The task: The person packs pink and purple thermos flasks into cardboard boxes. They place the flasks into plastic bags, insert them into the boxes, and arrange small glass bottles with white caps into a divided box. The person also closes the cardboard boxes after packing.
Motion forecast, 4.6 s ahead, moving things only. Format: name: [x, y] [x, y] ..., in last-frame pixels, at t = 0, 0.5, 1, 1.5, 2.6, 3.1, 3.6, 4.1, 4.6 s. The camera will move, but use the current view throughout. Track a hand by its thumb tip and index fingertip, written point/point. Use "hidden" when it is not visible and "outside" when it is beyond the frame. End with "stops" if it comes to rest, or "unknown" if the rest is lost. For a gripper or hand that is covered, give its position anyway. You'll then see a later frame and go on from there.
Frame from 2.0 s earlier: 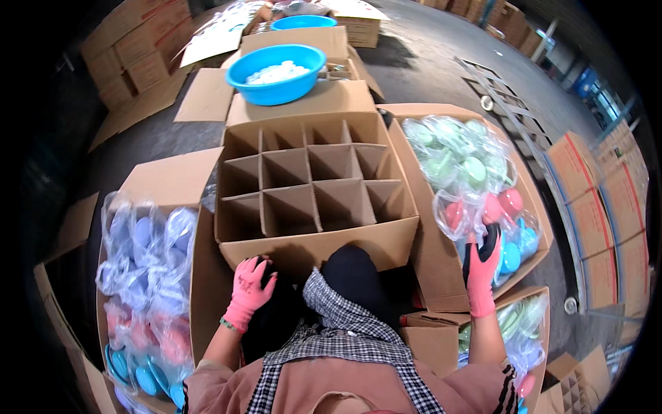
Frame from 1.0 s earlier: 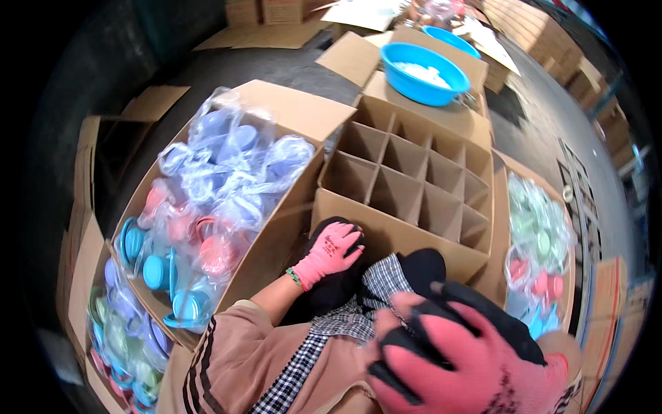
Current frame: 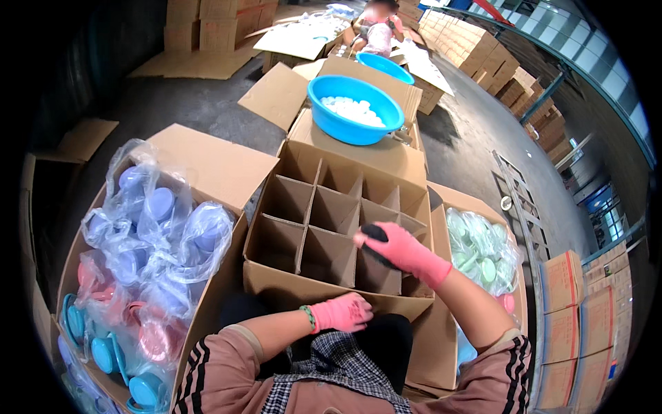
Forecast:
empty cardboard box with dividers: [339, 228] [339, 228] [339, 228] [340, 238] [340, 233] [341, 229] [348, 241] [352, 240] [363, 231]
blue basin of white caps: [355, 110] [357, 106] [365, 96] stops
left hand: [366, 327]/[367, 317] [363, 317]/[368, 311] [343, 294]/[350, 285] [344, 306]/[341, 294] [305, 333]/[304, 305] [311, 356]/[305, 340] [311, 344]/[308, 331] [316, 343]/[314, 336] [336, 334]/[336, 326]
right hand: [360, 237]/[366, 238] [367, 118]/[357, 128] [367, 122]/[368, 123] [348, 262]/[350, 257] [330, 327]/[334, 319] [335, 307]/[341, 302] [359, 355]/[368, 346] [376, 355]/[384, 339] [436, 332]/[450, 313]

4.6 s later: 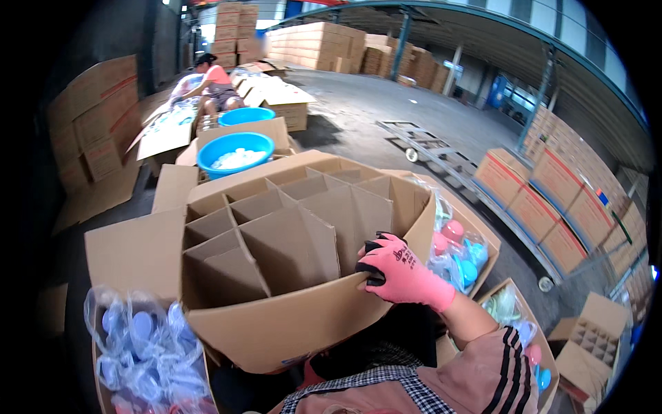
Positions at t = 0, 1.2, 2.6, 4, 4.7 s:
empty cardboard box with dividers: [300, 259] [451, 201] [549, 234] [531, 213] [523, 244]
left hand: [334, 345]/[332, 341] [318, 285]/[311, 265] [562, 183]/[565, 144] [561, 169]/[547, 157] [450, 127]/[466, 110]
right hand: [367, 290]/[367, 272] [550, 240]/[546, 246] [587, 194]/[600, 183] [587, 158]/[592, 176] [638, 201]/[626, 204]

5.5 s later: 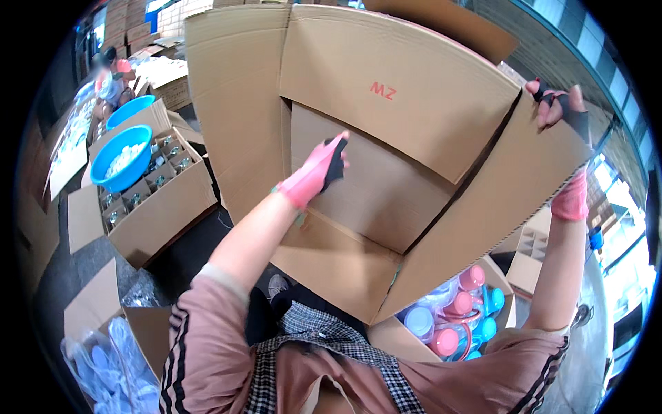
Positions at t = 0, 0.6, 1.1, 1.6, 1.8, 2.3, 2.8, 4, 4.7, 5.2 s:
empty cardboard box with dividers: [378, 166] [386, 153] [384, 161] [477, 220] [470, 195] [442, 261] [479, 284] [333, 191] [479, 253] [447, 214]
flat cardboard sheet: [372, 186] [372, 186] [380, 154] [309, 75] [281, 74] [322, 191] [373, 240] [481, 260] [469, 339] [477, 309]
left hand: [343, 135]/[342, 148] [347, 33]/[370, 27] [299, 120]/[281, 102] [169, 138]/[169, 127] [154, 128]/[166, 122] [243, 201]/[248, 197] [324, 267]/[324, 263] [316, 247]/[323, 245] [334, 281]/[335, 273] [302, 330]/[296, 320]
right hand: [575, 88]/[556, 123] [579, 212]/[607, 136] [554, 165]/[564, 141] [604, 160]/[605, 147] [602, 210]/[605, 200] [501, 371]/[505, 364] [456, 296]/[463, 295] [583, 335]/[582, 332] [460, 406]/[449, 404] [439, 327]/[451, 328]

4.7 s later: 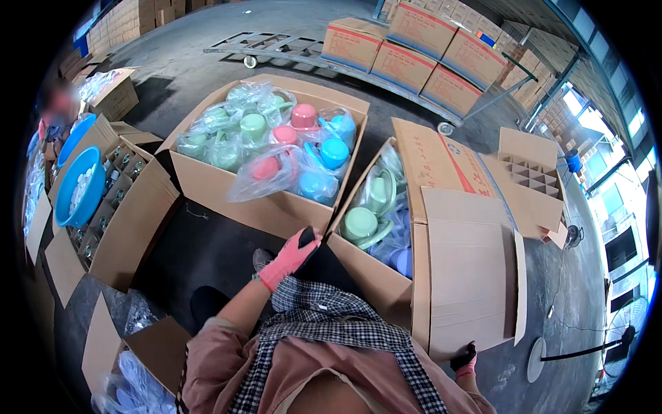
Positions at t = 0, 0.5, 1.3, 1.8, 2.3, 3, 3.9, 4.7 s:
empty cardboard box with dividers: [465, 186] [425, 151] [425, 151] [425, 151] [425, 151] [425, 151] hidden hidden
flat cardboard sheet: [471, 274] [462, 250] hidden hidden hidden hidden hidden hidden
box of green, pink and blue flasks: [269, 150] [269, 150] [236, 165] [244, 162] [252, 152] [249, 147] [239, 138] [203, 133]
left hand: [320, 242]/[320, 234] [301, 300]/[293, 291] [281, 328]/[273, 334] [281, 360]/[274, 361] [237, 360]/[235, 364] [234, 311]/[231, 313] [217, 308]/[219, 311] [127, 291]/[114, 295]
right hand: [475, 346]/[465, 345] [439, 270]/[451, 269] [310, 204]/[312, 203] [327, 202]/[332, 198] [341, 213]/[350, 205] [311, 210]/[321, 195] [279, 195]/[285, 187] [193, 181]/[196, 170]

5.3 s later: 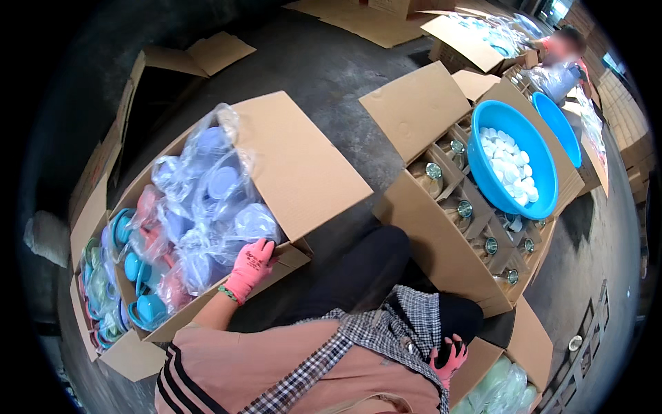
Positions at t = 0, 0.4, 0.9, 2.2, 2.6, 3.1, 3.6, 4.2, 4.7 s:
blue basin of white caps: [512, 160] [512, 160] [512, 160] [498, 120] [507, 102] [448, 109] [254, 96] [209, 141] [220, 130]
box of purple, pink and blue flasks: [202, 223] [218, 187] [244, 179] [288, 127] stops
left hand: [276, 259]/[273, 246] [310, 154]/[306, 144] [343, 164]/[340, 157] [471, 127]/[471, 129] [484, 112]/[482, 114] [406, 118]/[405, 116] [218, 150]/[223, 153] [179, 175]/[151, 162] [499, 231]/[495, 221]
right hand: [432, 351]/[446, 342] [435, 347]/[446, 338] [419, 320]/[427, 308] [458, 308]/[469, 302] [456, 299]/[466, 293] [455, 295]/[465, 290] [448, 279]/[456, 276] [444, 278]/[454, 274] [466, 290]/[472, 283]

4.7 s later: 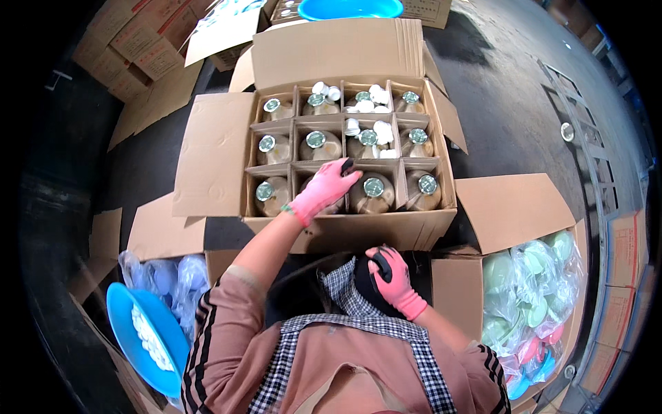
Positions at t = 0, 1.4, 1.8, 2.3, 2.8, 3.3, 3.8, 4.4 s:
white bottle cap: [388, 154] [323, 192] [320, 194] [317, 190] stops
white bottle cap: [385, 137] [398, 156] [372, 185] [373, 186] stops
white bottle cap: [353, 126] [353, 126] [353, 126] [352, 116] [307, 139] [266, 195] [266, 191] hidden
white bottle cap: [382, 127] [382, 127] [382, 127] [382, 127] [384, 131] [387, 129] [429, 188] [426, 188]
left hand: [357, 175]/[349, 166] [331, 201]/[321, 184] [328, 201]/[321, 184] [354, 134]/[356, 126] [308, 150]/[297, 133] [268, 200]/[261, 187] [277, 198]/[263, 187] [359, 119]/[348, 103]
right hand: [371, 263]/[370, 253] [390, 163]/[400, 153] [361, 205]/[366, 189] [359, 199]/[361, 190] [386, 137]/[384, 130] [388, 137]/[395, 120] [427, 193]/[435, 180] [417, 187]/[426, 183]

